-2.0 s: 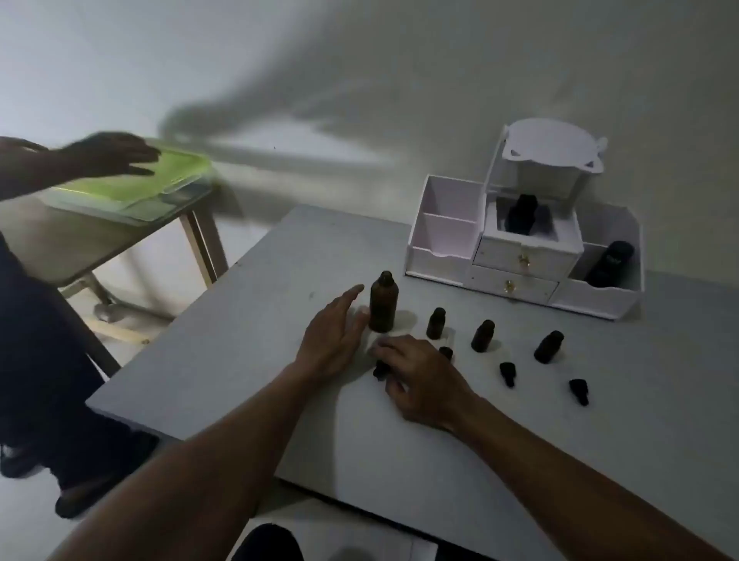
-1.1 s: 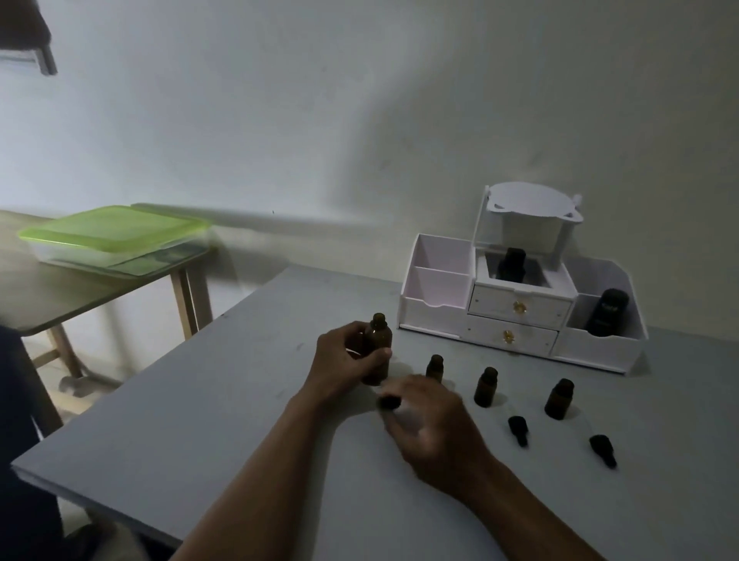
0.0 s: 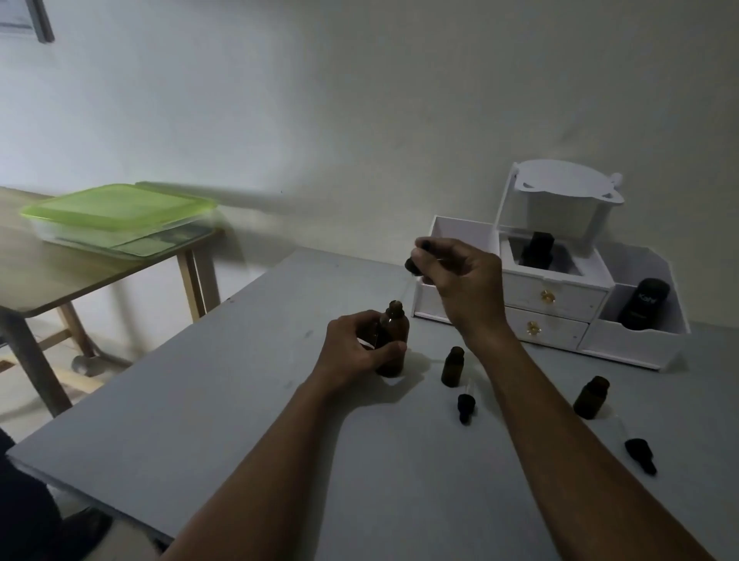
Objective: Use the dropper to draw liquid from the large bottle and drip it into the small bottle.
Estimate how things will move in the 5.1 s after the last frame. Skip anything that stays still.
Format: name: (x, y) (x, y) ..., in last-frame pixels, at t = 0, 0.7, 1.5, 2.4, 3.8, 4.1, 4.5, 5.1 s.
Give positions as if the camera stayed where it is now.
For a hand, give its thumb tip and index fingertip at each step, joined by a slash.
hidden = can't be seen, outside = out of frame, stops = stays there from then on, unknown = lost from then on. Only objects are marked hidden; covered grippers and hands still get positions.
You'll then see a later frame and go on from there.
large glass dropper with black cap: (413, 266) (395, 306) (407, 266) (494, 276) (483, 295) (499, 267) (459, 231) (427, 256)
left hand: (400, 343)/(398, 328) (391, 351)/(391, 329) (389, 353)/(389, 332) (466, 371)/(443, 330) (456, 370)/(453, 347) (456, 376)/(443, 346) (376, 323)/(373, 308) (383, 356)/(385, 326)
right hand: (418, 252)/(419, 240) (395, 292)/(393, 285) (409, 252)/(407, 247) (495, 261)/(495, 257) (483, 280)/(482, 283) (500, 249)/(501, 247) (466, 212)/(467, 208) (430, 238)/(430, 237)

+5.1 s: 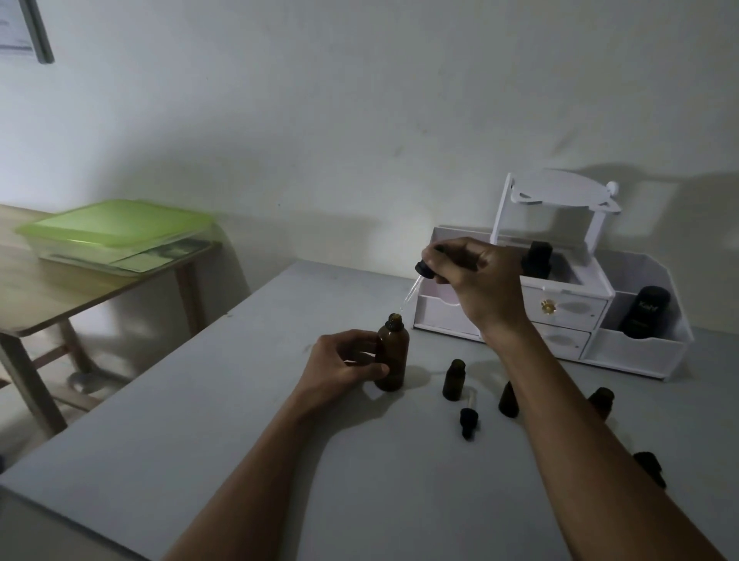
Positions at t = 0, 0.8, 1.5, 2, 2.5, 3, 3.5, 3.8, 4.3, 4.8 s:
large glass dropper with black cap: (425, 270) (394, 318) (418, 263) (499, 268) (485, 293) (478, 307) (478, 311) (481, 295) (463, 247) (436, 259)
left hand: (383, 370)/(385, 339) (384, 366)/(385, 336) (389, 358)/(379, 325) (461, 383)/(446, 347) (452, 385)/(450, 362) (458, 383)/(452, 361) (457, 383)/(452, 361) (465, 384)/(448, 352) (376, 332)/(376, 317) (388, 366)/(387, 331)
right hand: (427, 251)/(428, 250) (393, 304)/(393, 303) (417, 248)/(418, 244) (499, 251)/(499, 247) (484, 277)/(484, 275) (473, 291)/(473, 290) (471, 295)/(474, 296) (479, 277)/(480, 277) (467, 226)/(470, 226) (439, 240)/(443, 239)

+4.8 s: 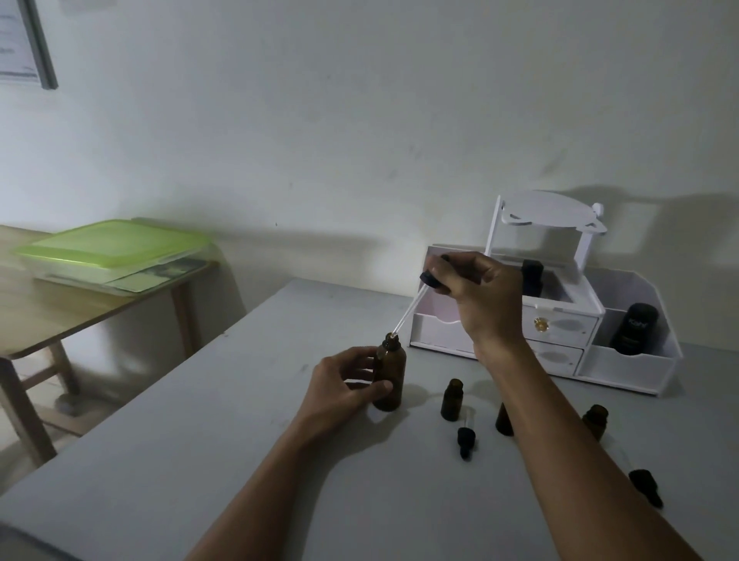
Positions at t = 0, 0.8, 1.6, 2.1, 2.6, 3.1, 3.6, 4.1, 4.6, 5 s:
large glass dropper with black cap: (431, 280) (392, 340) (392, 340) (408, 267) (483, 284) (477, 319) (471, 332) (467, 332) (466, 270) (434, 281)
left hand: (384, 385)/(384, 351) (385, 383)/(383, 351) (386, 383)/(384, 349) (385, 387)/(385, 352) (440, 384)/(437, 371) (458, 404)/(444, 373) (452, 404)/(449, 381) (451, 403)/(446, 378) (398, 365)/(395, 352) (390, 383)/(383, 349)
right hand: (433, 261)/(437, 260) (386, 326)/(388, 323) (384, 321)/(386, 322) (404, 250)/(407, 248) (482, 267)/(481, 261) (474, 304)/(472, 302) (464, 316)/(465, 316) (461, 316)/(462, 315) (469, 253)/(469, 248) (435, 264)/(437, 261)

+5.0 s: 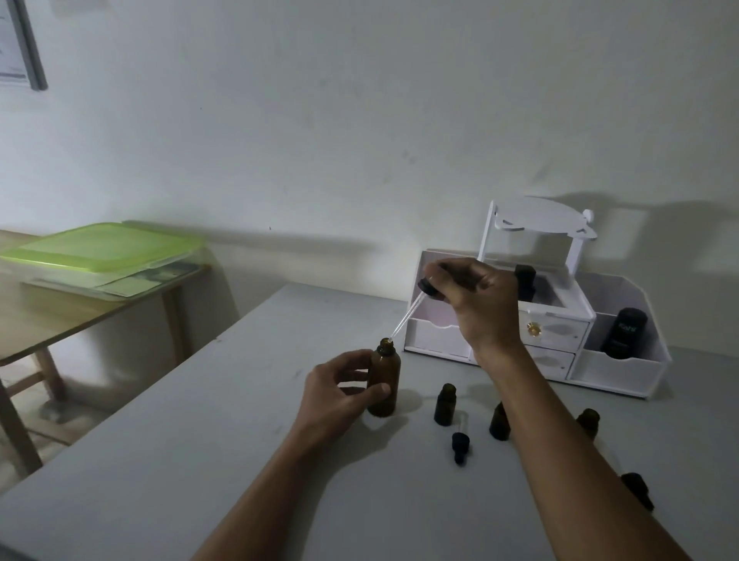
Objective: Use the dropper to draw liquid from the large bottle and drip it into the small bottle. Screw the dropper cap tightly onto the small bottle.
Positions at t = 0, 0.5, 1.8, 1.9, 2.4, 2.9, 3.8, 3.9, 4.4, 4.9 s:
large glass dropper with black cap: (428, 287) (386, 347) stops
small black dropper cap: (461, 444) (461, 444) (471, 359) (467, 357) (468, 351) (471, 356) (451, 386) stops
left hand: (385, 389)/(377, 354) (382, 390)/(375, 357) (452, 416)/(436, 377) (456, 413)/(437, 377) (454, 411)/(436, 383) (457, 407)/(446, 387) stops
right hand: (430, 270)/(432, 267) (380, 329)/(383, 326) (471, 358)/(472, 348) (466, 355)/(468, 345) (471, 348)/(472, 339) (473, 351)/(475, 343) (449, 388)/(445, 354) (456, 392)/(443, 358) (452, 395)/(440, 368) (447, 394)/(438, 359)

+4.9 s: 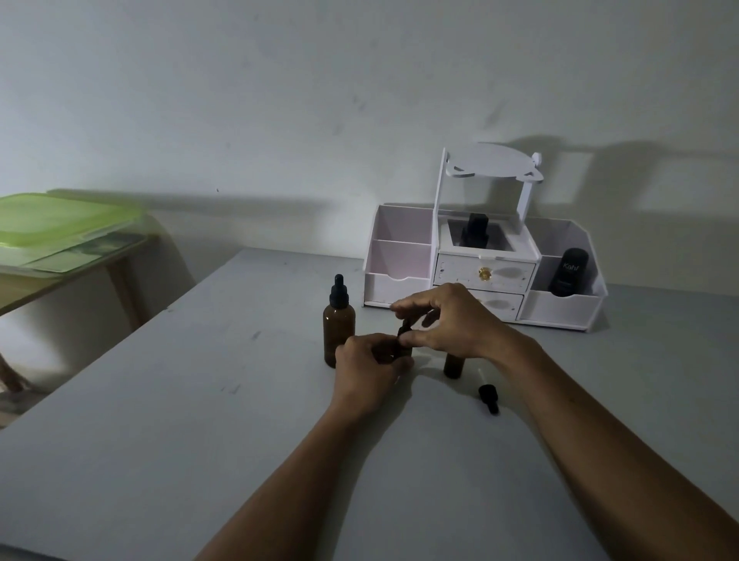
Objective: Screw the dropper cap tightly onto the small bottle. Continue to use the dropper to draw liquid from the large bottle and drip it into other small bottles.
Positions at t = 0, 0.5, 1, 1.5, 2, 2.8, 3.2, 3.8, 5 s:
large glass dropper with black cap: (338, 295) (338, 295) (338, 295) (338, 295) (339, 298) (340, 298) (363, 210) (491, 262) (481, 284)
left hand: (407, 355)/(402, 336) (408, 356)/(401, 334) (405, 359)/(400, 337) (331, 350)/(320, 336) (340, 350)/(336, 317) (339, 348)/(333, 317) (334, 328)/(313, 298) (474, 359)/(444, 320) (466, 360)/(456, 336)
right hand: (401, 340)/(392, 308) (398, 337)/(400, 318) (404, 338)/(399, 316) (367, 265)/(369, 250) (329, 284)/(337, 276) (329, 279)/(337, 276) (355, 191)/(361, 194) (486, 247)/(484, 241) (476, 271)/(478, 269)

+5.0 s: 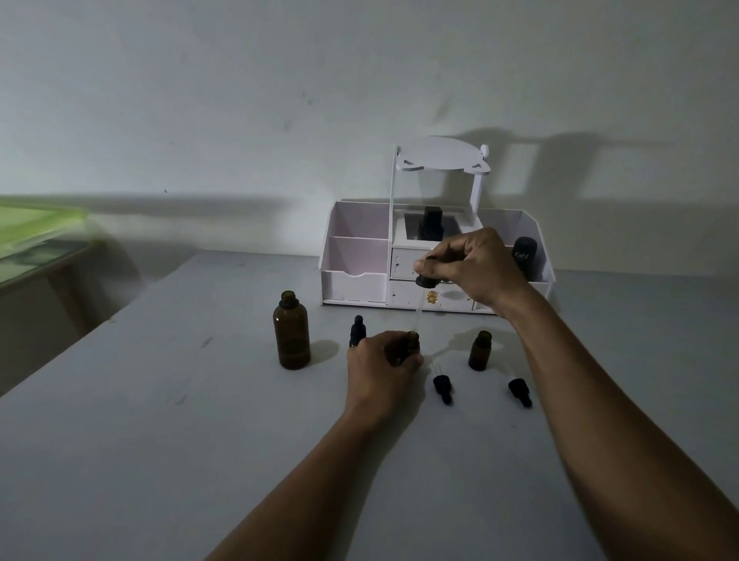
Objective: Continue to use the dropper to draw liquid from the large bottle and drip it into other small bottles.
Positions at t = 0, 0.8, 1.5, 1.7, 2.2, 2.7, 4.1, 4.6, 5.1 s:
large glass dropper with black cap: (426, 280) (340, 225) (292, 253) (285, 285) (287, 299) (287, 237) (422, 276) (421, 278) (423, 233)
left hand: (418, 357)/(408, 333) (284, 324)/(257, 304) (299, 343)/(285, 311) (298, 342)/(284, 311) (299, 341)/(282, 311) (299, 343)/(283, 312) (421, 357)/(407, 333) (417, 357)/(407, 333) (414, 351)/(393, 318)
right hand: (420, 267)/(424, 265) (339, 202)/(340, 204) (287, 237)/(291, 237) (279, 274)/(281, 272) (275, 282)/(282, 284) (279, 218)/(286, 220) (412, 261)/(414, 260) (408, 260)/(414, 262) (418, 208)/(421, 202)

